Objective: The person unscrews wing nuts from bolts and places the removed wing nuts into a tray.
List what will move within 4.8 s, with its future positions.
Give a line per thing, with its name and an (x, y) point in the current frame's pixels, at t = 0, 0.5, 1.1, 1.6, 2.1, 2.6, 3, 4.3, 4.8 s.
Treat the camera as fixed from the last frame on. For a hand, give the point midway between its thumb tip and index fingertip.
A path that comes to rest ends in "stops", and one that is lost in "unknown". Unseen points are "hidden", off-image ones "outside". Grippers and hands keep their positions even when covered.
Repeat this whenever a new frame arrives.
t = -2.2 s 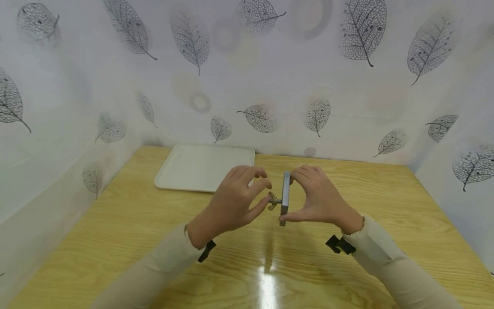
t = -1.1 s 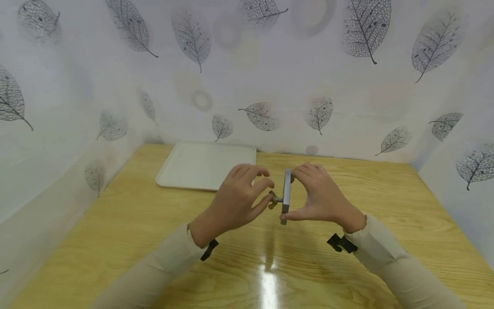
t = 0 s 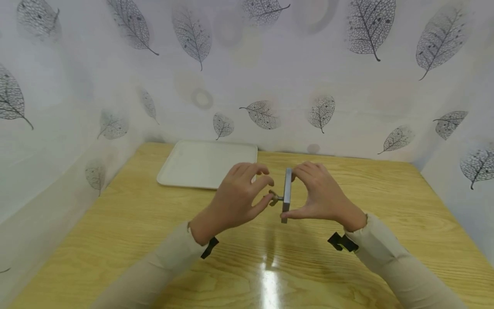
left hand: (272, 192) (273, 199) (274, 192) (276, 192) (276, 201) (275, 199) (272, 189) (273, 186) (274, 196)

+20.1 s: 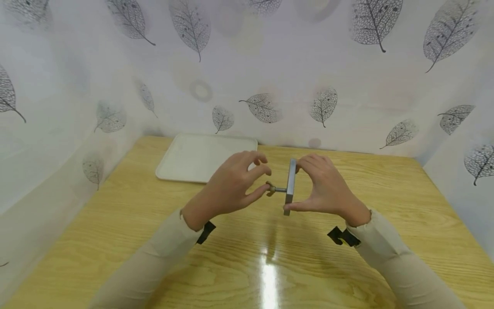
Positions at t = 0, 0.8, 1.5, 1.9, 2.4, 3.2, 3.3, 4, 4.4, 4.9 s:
left hand: (269, 182) (269, 191) (269, 183) (270, 184) (269, 194) (270, 180) (269, 179) (270, 194) (268, 181) (269, 186)

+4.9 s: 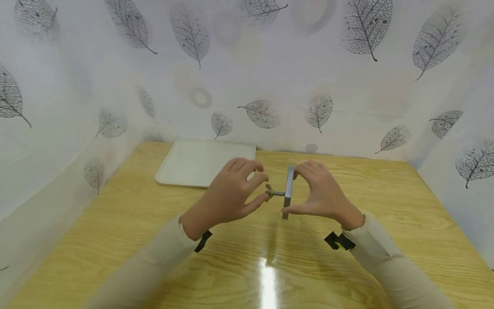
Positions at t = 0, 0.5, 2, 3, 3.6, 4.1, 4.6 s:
left hand: (266, 188) (268, 198) (266, 188) (266, 194) (263, 184) (267, 198) (264, 190)

